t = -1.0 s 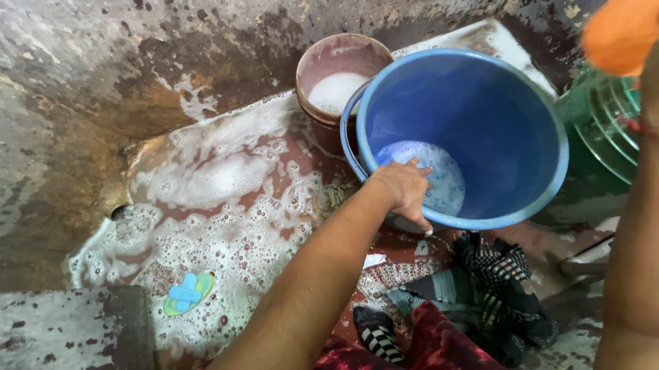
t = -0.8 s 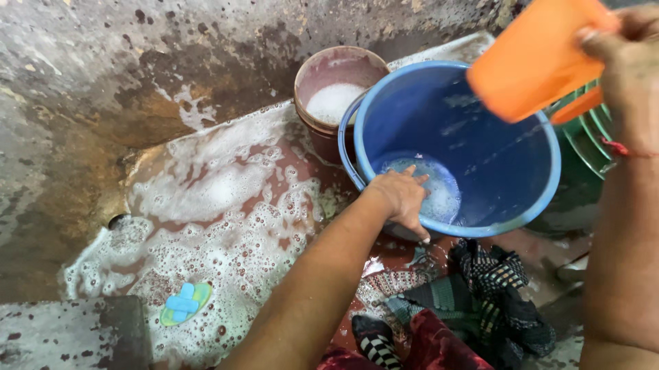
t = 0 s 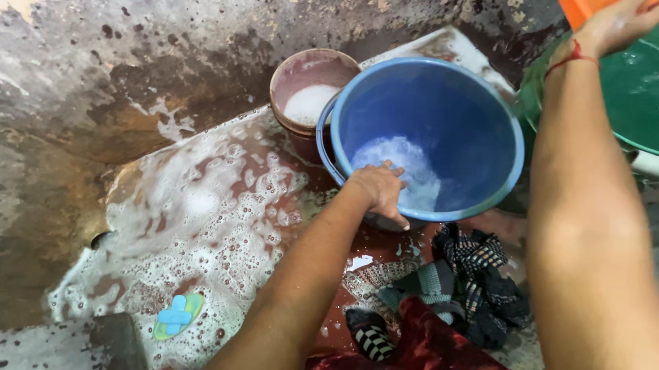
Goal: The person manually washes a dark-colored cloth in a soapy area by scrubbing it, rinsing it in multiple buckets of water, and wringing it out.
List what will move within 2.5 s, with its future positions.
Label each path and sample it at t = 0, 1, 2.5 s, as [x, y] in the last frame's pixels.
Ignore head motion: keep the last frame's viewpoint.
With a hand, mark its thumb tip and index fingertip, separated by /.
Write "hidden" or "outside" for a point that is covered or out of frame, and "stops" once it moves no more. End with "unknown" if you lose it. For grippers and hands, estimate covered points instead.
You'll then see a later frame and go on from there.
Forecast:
orange plastic mug: [587, 10] [595, 64] outside
right hand: outside [577, 58]/[580, 60] outside

